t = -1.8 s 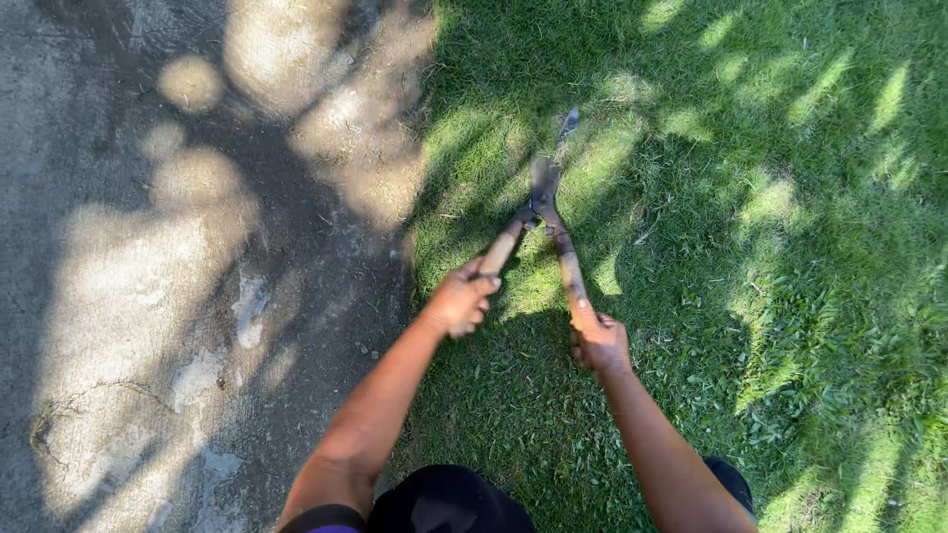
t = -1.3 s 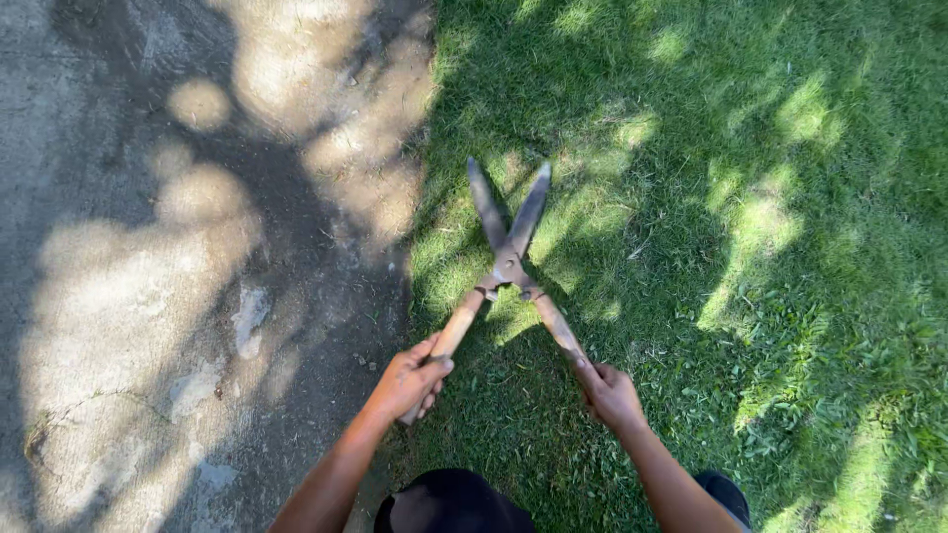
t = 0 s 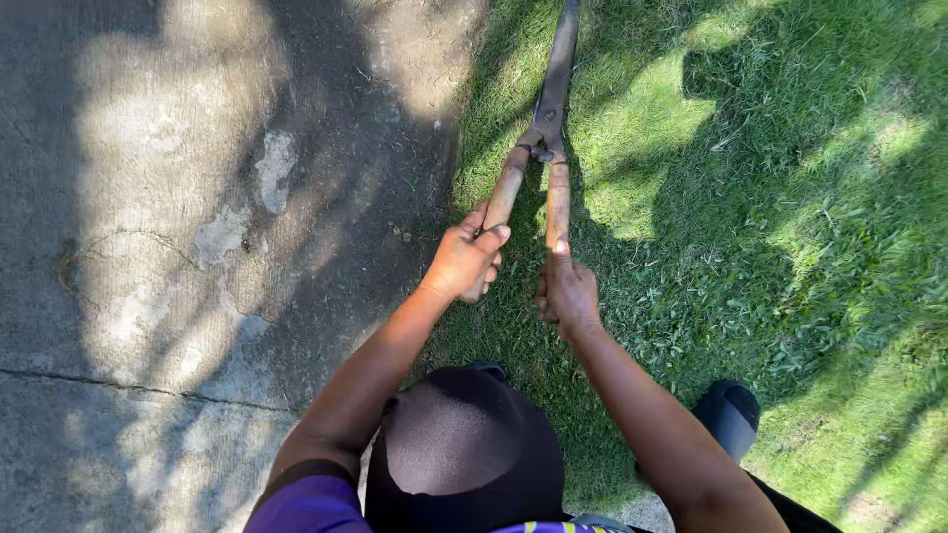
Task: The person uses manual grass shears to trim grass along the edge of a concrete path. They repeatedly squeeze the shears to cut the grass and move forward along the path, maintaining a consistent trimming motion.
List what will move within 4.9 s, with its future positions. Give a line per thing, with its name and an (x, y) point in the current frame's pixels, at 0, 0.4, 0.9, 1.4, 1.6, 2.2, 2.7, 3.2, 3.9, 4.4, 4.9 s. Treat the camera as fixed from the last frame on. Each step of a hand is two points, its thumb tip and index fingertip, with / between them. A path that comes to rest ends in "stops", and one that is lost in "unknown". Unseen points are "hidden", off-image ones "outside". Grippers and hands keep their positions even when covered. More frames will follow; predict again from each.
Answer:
wooden-handled grass shears: (548, 123) (550, 89) (563, 94) (532, 130) (545, 127) (537, 115) (539, 97) (602, 91) (575, 69) (580, 76) (727, 174)
left hand: (501, 232)/(494, 204) (505, 199)/(497, 171) (531, 197)/(509, 168) (497, 239)/(482, 204) (497, 246)/(485, 214) (478, 230)/(470, 199) (487, 210)/(478, 177) (530, 194)/(522, 158) (518, 166)/(507, 139) (545, 193)/(524, 161) (620, 241)/(615, 204)
right hand: (558, 247)/(544, 277) (575, 213)/(567, 244) (571, 215)/(550, 249) (569, 236)/(561, 255) (575, 255)/(571, 283) (593, 239)/(597, 267) (582, 218)/(584, 253) (603, 229)/(597, 248) (614, 201)/(611, 220) (602, 203)/(595, 232) (671, 283)/(638, 301)

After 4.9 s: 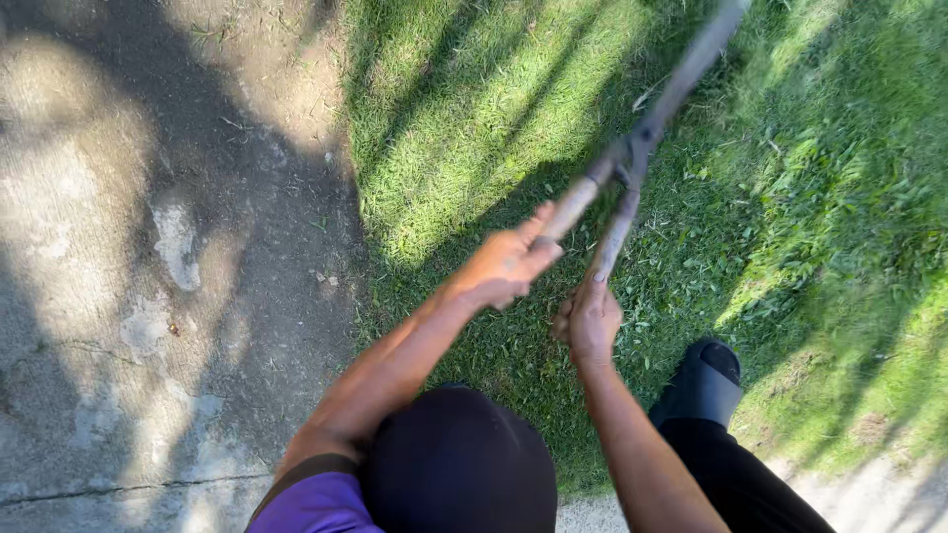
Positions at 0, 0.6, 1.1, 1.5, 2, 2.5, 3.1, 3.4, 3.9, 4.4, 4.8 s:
wooden-handled grass shears: (643, 139) (526, 94) (514, 88) (496, 65) (531, 79) (652, 122) (625, 113) (669, 19) outside (660, 10) outside
left hand: (540, 244)/(532, 198) (463, 204)/(452, 169) (461, 205)/(457, 175) (447, 187)/(437, 157) (492, 218)/(472, 184) (579, 228)/(569, 184) (570, 239)/(549, 191) (611, 100)/(594, 15) (594, 121)/(571, 72) (625, 156)/(585, 123) (664, 111)/(624, 77)
right hand: (613, 266)/(585, 291) (584, 219)/(581, 248) (568, 218)/(569, 252) (554, 195)/(555, 220) (558, 214)/(545, 241) (626, 261)/(601, 280) (587, 250)/(573, 275) (681, 105)/(661, 166) (686, 140)/(702, 162) (658, 165)/(658, 184) (696, 123)/(691, 150)

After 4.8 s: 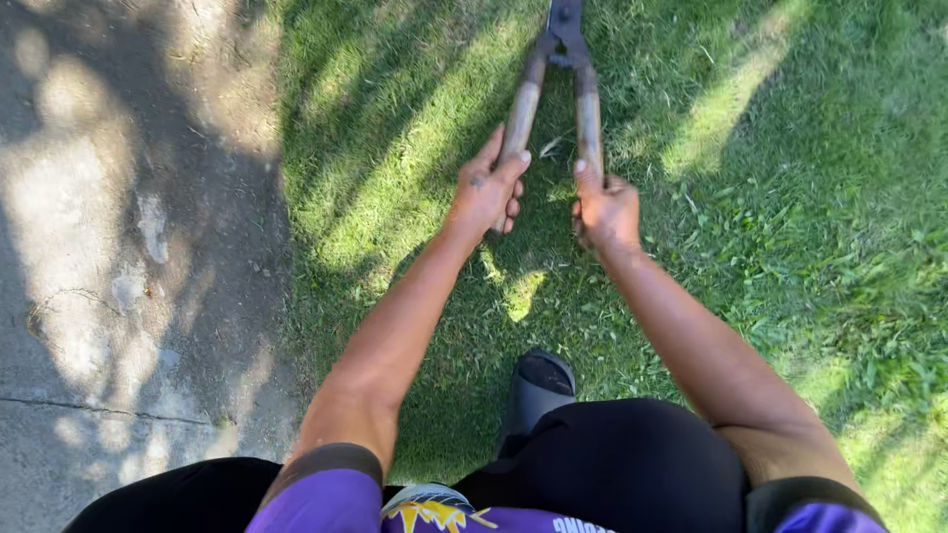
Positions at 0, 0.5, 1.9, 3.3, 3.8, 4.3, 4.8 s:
wooden-handled grass shears: (564, 21) (580, 106) (598, 16) outside outside outside outside
left hand: (521, 168)/(500, 131) (504, 235)/(491, 194) (543, 147)/(524, 117) (558, 109)/(540, 77) (529, 141)/(521, 119) (524, 100)/(504, 69) (514, 106)/(498, 73)
right hand: (582, 178)/(582, 203) (622, 235)/(618, 263) (620, 150)/(610, 185) (604, 123)/(593, 154) (582, 152)/(576, 180) (607, 122)/(603, 157) (630, 115)/(631, 145)

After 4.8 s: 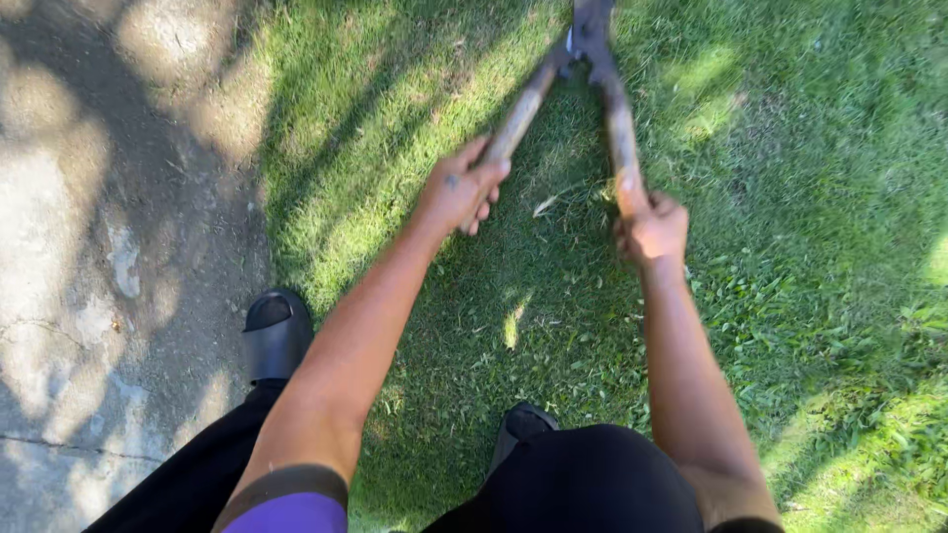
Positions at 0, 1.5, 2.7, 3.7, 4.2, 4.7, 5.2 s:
wooden-handled grass shears: (590, 30) (551, 6) (589, 50) (498, 105) (494, 109) (481, 179) (475, 123)
left hand: (509, 168)/(493, 129) (489, 116)/(474, 88) (528, 189)/(507, 144) (461, 263)/(444, 224) (474, 255)/(457, 222) (432, 320)/(423, 285) (462, 263)/(443, 235)
right hand: (627, 177)/(626, 204) (601, 127)/(594, 164) (591, 201)/(582, 224) (536, 250)/(541, 276) (527, 246)/(534, 274) (558, 298)/(563, 320) (529, 252)/(536, 279)

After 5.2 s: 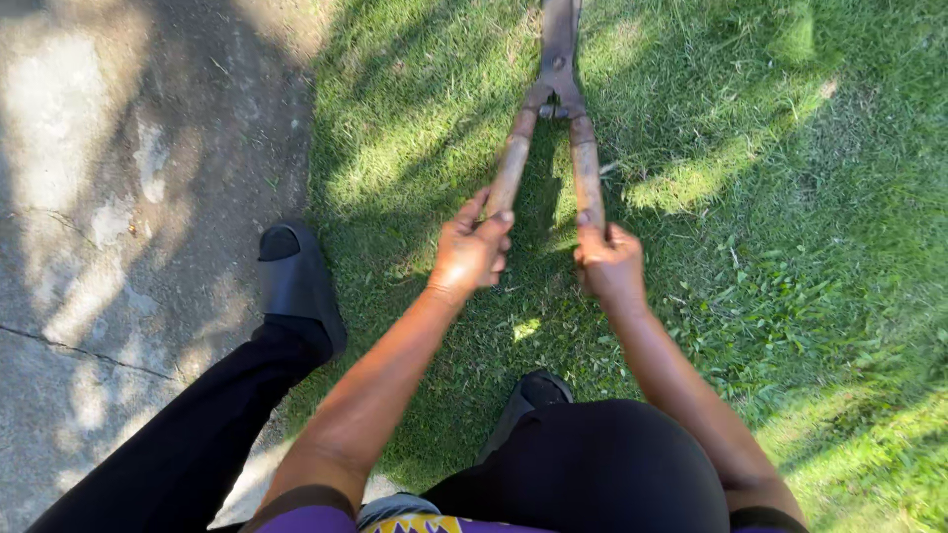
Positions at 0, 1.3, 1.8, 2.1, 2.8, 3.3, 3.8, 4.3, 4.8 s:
wooden-handled grass shears: (557, 70) (589, 13) (593, 6) (583, 7) outside (595, 73) (609, 42) (711, 80) (761, 136)
left hand: (516, 216)/(495, 187) (514, 149)/(500, 120) (525, 123)/(508, 95) (523, 140)/(507, 106) (560, 104)/(529, 59) (515, 224)/(504, 182) (528, 187)/(518, 151) (619, 200)/(604, 145) (636, 254)/(634, 242)
right hand: (584, 215)/(585, 246) (628, 168)/(621, 191) (625, 142)/(622, 164) (604, 150)/(594, 163) (647, 127)/(623, 155) (601, 229)/(593, 253) (615, 205)/(605, 223) (644, 222)/(611, 245) (660, 298)/(659, 321)

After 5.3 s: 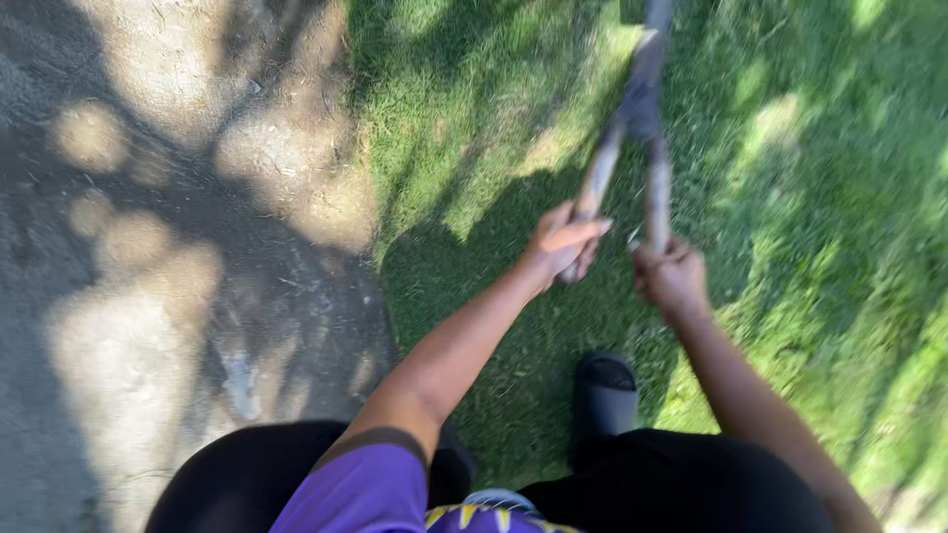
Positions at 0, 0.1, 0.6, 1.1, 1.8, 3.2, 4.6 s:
wooden-handled grass shears: (640, 101) (610, 138) (573, 99) (592, 96) (583, 62) (617, 20) (627, 28)
left hand: (612, 222)/(600, 217) (580, 258)/(570, 250) (541, 227)/(531, 223) (579, 219)/(569, 215) (563, 195)/(551, 191) (598, 126)/(584, 128) (597, 142)/(584, 145)
right hand: (632, 245)/(643, 255) (619, 269)/(629, 274) (625, 217)/(629, 221) (625, 213)/(629, 222) (615, 190)/(615, 199) (643, 134)/(644, 153) (659, 142)/(653, 150)

